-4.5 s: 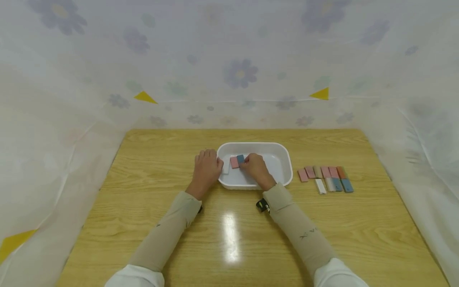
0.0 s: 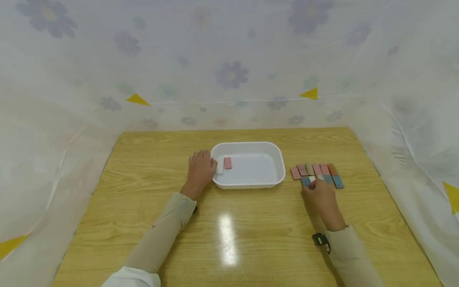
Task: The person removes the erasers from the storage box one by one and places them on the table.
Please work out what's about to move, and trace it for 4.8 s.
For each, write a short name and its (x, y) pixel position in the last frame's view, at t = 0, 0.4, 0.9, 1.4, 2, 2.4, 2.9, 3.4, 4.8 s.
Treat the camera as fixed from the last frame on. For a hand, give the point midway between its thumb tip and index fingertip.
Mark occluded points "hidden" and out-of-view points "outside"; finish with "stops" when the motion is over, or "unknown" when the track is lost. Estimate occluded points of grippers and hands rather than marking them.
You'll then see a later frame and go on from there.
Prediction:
pink eraser: (228, 163) (228, 163) (228, 163) (228, 163) (228, 163) (227, 163) (230, 163) (235, 154) (301, 165)
right hand: (310, 188) (310, 189) (281, 164) (247, 165) (232, 168) (231, 166) (234, 167) (241, 159) (305, 169)

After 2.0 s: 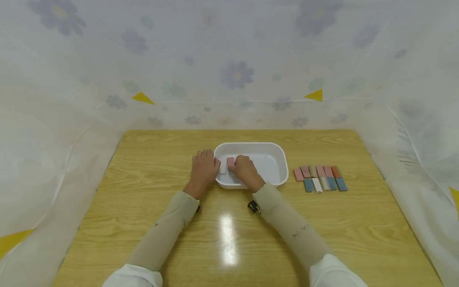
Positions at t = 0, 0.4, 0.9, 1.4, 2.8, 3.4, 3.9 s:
pink eraser: (231, 163) (230, 162) (233, 163) (239, 154) (305, 166) (301, 184) (301, 185)
right hand: (235, 168) (234, 166) (237, 167) (244, 159) (309, 170) (307, 190) (306, 190)

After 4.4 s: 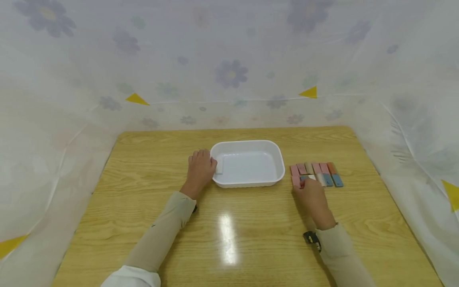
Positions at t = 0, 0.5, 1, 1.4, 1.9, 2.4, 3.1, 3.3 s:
white eraser: (219, 166) (219, 166) (219, 166) (219, 166) (220, 164) (220, 163) (230, 153) (237, 151)
right hand: (302, 190) (297, 172) (250, 168) (227, 175) (221, 171) (222, 169) (236, 160) (242, 158)

